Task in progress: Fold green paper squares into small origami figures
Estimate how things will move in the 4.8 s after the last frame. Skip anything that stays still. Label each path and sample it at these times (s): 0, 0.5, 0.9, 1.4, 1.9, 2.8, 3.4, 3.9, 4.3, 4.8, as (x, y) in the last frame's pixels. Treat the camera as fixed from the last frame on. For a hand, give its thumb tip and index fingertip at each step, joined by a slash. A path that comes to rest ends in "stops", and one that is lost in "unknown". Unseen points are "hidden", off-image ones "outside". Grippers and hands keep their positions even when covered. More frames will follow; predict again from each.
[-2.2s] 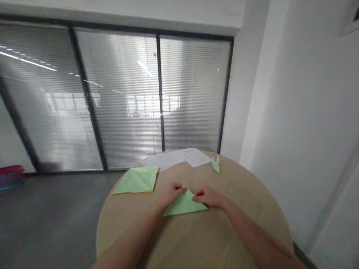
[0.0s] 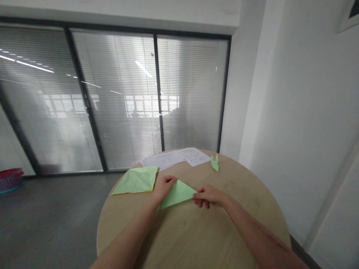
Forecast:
folded green origami paper: (178, 194) (177, 192) (177, 193) (179, 190) (185, 190) (192, 186) (194, 183) (188, 183) stops
left hand: (177, 178)/(177, 183) (175, 178)/(175, 182) (174, 178)/(175, 183) (174, 178)/(175, 178) (179, 180)/(176, 180) (189, 191)/(186, 176) (186, 193)/(188, 176) (179, 187)/(185, 174) (179, 185)/(184, 173) (179, 184)/(183, 172)
right hand: (193, 197)/(195, 203) (193, 196)/(195, 202) (193, 196)/(194, 202) (193, 198)/(190, 195) (189, 196)/(186, 195) (190, 187)/(188, 184) (190, 187)/(187, 184) (189, 188)/(188, 173) (193, 183)/(188, 174) (197, 180)/(191, 175)

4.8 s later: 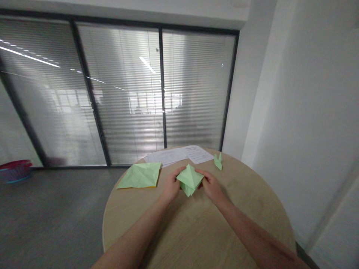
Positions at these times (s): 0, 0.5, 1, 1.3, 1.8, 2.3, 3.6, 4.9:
folded green origami paper: (190, 180) (187, 177) (191, 190) (192, 185) (196, 183) (193, 188) (195, 202) (200, 195)
left hand: (182, 180)/(186, 168) (181, 176)/(183, 170) (181, 186)/(192, 179) (183, 180)/(185, 167) (191, 180)/(192, 177) (186, 179)/(186, 183) (192, 187)/(189, 193) (192, 184)/(191, 191)
right hand: (200, 177)/(194, 171) (195, 178)/(192, 171) (196, 176)/(187, 182) (196, 178)/(191, 176) (197, 178)/(196, 179) (196, 185)/(193, 181) (195, 184)/(197, 189) (200, 178)/(200, 181)

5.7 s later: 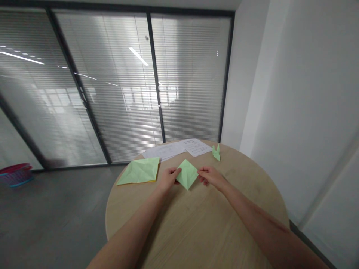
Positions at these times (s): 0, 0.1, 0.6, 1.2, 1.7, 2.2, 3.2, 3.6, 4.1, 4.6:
folded green origami paper: (187, 174) (188, 175) (190, 183) (187, 180) (186, 181) (187, 181) (183, 172) (182, 172) (189, 183) (191, 185)
left hand: (183, 168)/(183, 173) (185, 171)/(184, 174) (188, 175)/(187, 180) (185, 173)/(185, 177) (185, 174)/(184, 176) (184, 168)/(183, 175) (181, 168)/(181, 169) (180, 167)/(180, 168) (190, 176)/(190, 178) (190, 175)/(190, 178)
right hand: (197, 172)/(198, 175) (198, 171)/(199, 173) (196, 171)/(197, 173) (195, 174)/(194, 168) (194, 175)/(194, 173) (191, 179)/(188, 174) (193, 180)/(191, 164) (195, 181)/(192, 166) (193, 176)/(195, 180) (193, 178)/(194, 180)

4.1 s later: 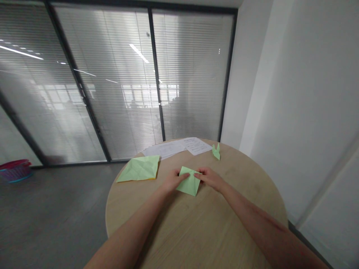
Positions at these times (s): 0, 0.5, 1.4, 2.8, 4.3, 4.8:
folded green origami paper: (189, 182) (190, 183) (194, 176) (191, 180) (194, 172) (196, 169)
left hand: (190, 174)/(190, 177) (190, 174)/(190, 176) (186, 172)/(189, 170) (188, 173)/(187, 165) (195, 179)/(191, 186) (194, 184)/(192, 190)
right hand: (193, 175)/(195, 178) (193, 177)/(194, 178) (197, 168)/(196, 170) (193, 174)/(190, 177) (198, 166)/(195, 168) unknown

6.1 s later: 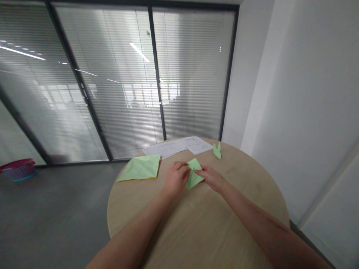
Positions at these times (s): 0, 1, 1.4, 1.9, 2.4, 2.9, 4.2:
folded green origami paper: (194, 174) (194, 183) (192, 181) stops
left hand: (189, 172)/(191, 170) (189, 174)/(190, 175) (189, 175)/(187, 170) (191, 176)/(190, 177) (188, 173)/(187, 179) stops
right hand: (194, 172)/(191, 171) (197, 175)/(195, 174) (196, 172)/(193, 168) (192, 176)/(192, 177) (195, 173)/(193, 176) (194, 175)/(193, 176) (194, 176)/(193, 180)

